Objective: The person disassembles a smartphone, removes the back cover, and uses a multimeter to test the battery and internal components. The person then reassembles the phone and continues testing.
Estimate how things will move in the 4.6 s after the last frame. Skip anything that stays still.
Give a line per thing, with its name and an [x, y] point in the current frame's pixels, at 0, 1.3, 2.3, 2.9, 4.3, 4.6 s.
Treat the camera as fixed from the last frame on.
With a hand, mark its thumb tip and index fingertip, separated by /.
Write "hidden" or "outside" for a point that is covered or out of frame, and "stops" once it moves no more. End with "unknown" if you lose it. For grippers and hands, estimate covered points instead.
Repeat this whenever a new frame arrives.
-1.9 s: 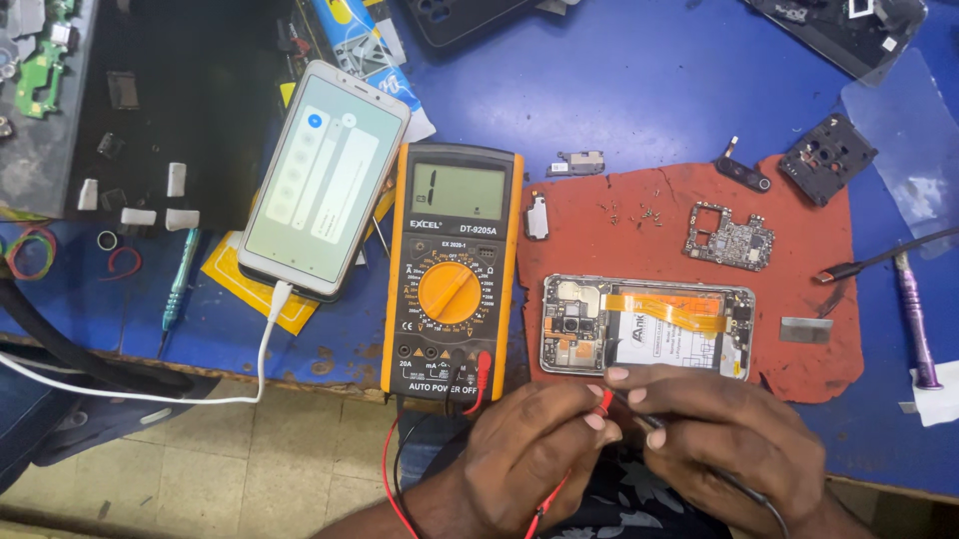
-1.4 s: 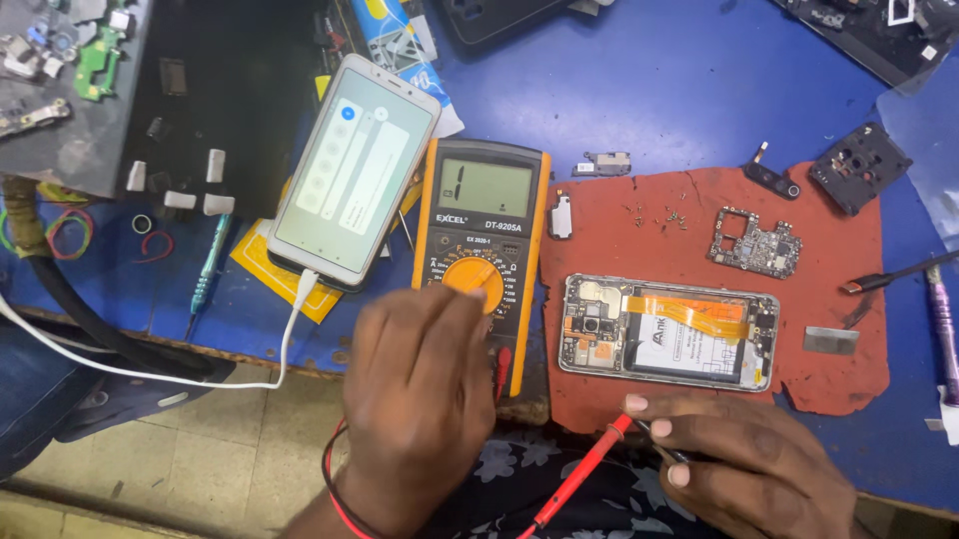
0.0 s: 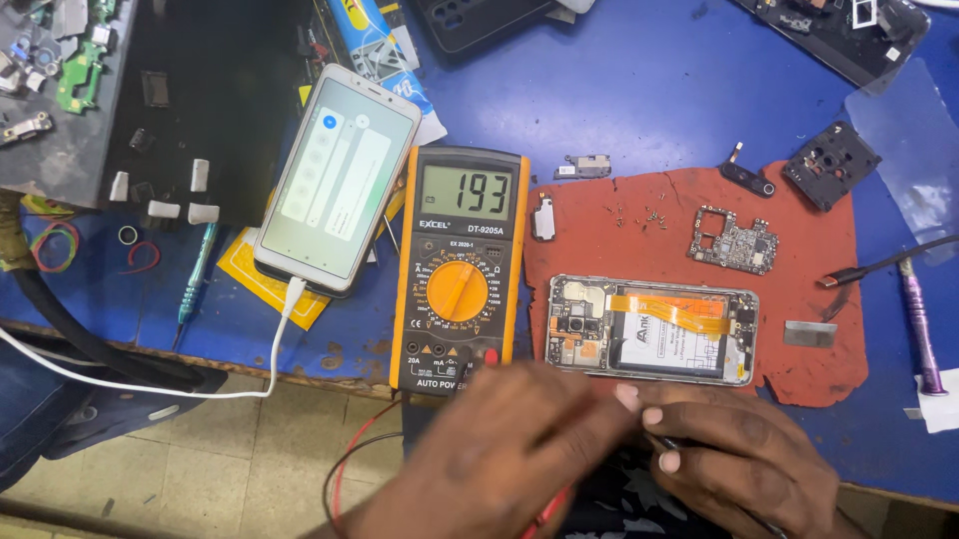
black multimeter probe: [667, 445] [683, 402] [700, 364] [694, 366] [690, 366] [700, 365]
left hand: [572, 460]/[611, 406] [596, 407]/[593, 390] stops
right hand: [648, 462]/[671, 449] [644, 383]/[667, 377] [661, 346]/[682, 335] [654, 347]/[677, 337] [653, 350]/[674, 340] [669, 350]/[693, 341]

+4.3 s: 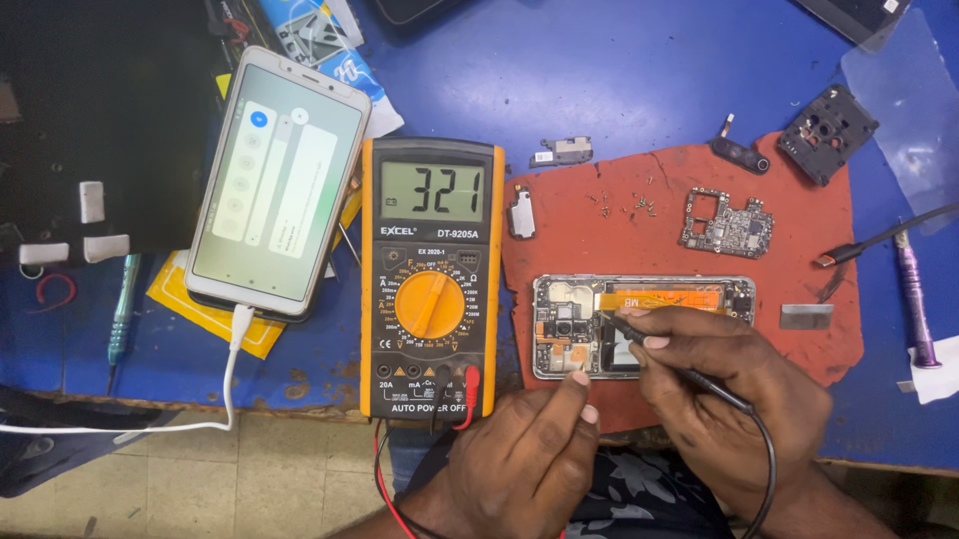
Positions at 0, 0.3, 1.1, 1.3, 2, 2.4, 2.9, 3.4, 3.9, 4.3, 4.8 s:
right hand: [643, 353]/[665, 344] [659, 355]/[686, 347] [642, 358]/[666, 349] [643, 359]/[666, 350] [643, 358]/[666, 349] [645, 359]/[669, 348] [644, 361]/[668, 349] [646, 361]/[667, 349] [645, 360]/[669, 348] [639, 359]/[662, 351] [641, 361]/[661, 351]

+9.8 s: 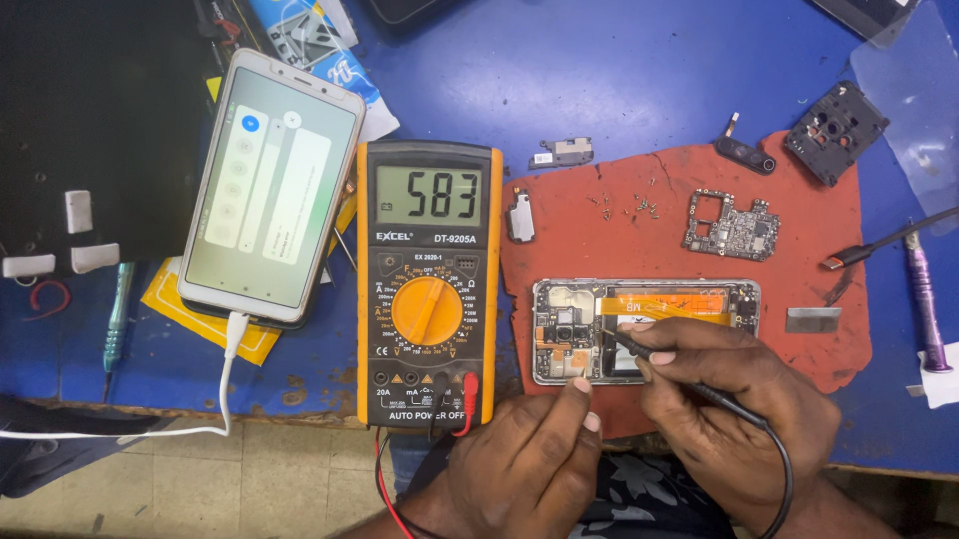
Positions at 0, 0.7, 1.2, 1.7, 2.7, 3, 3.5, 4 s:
black multimeter probe: [688, 383] [688, 381] [685, 379] [686, 379] [896, 422] outside [776, 343] [672, 324]
right hand: [647, 363]/[672, 354] [648, 354]/[670, 353] [646, 356]/[665, 350] [647, 353]/[667, 348] [917, 451]/[917, 424] [924, 358]/[915, 374] [712, 337]/[721, 314] [637, 337]/[631, 297]

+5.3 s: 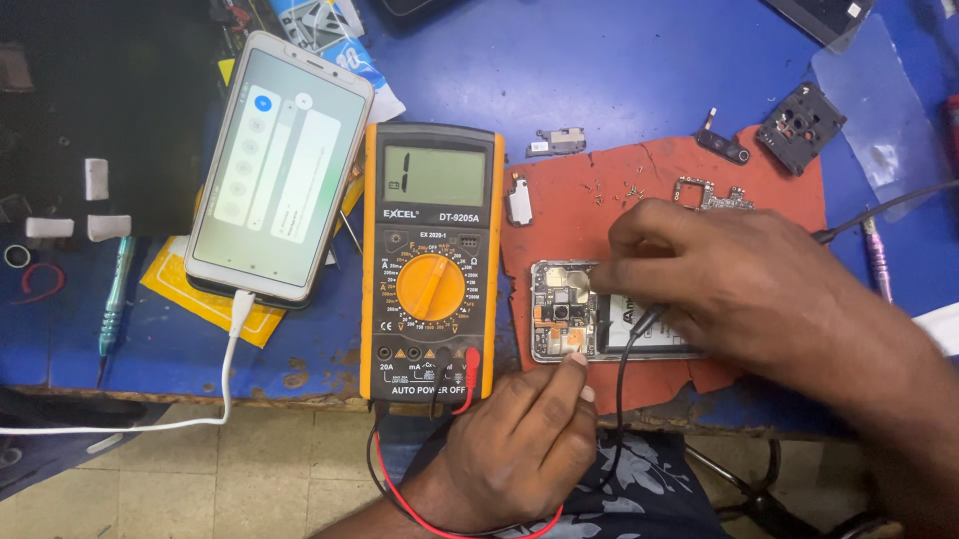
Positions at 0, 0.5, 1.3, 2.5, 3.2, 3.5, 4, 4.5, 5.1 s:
black multimeter probe: [650, 314] [607, 324] [760, 370] hidden [676, 361] [670, 359] [670, 363] [666, 361] [675, 362]
orange flex ribbon cable: [598, 280] hidden hidden [705, 269] stops
right hand: [648, 302]/[607, 281] [646, 312]/[598, 280] [735, 326]/[705, 297] [818, 350]/[804, 338] [641, 341]/[660, 328] [634, 335]/[655, 327] [630, 345]/[649, 329] [630, 342]/[648, 329] [643, 333]/[669, 333]

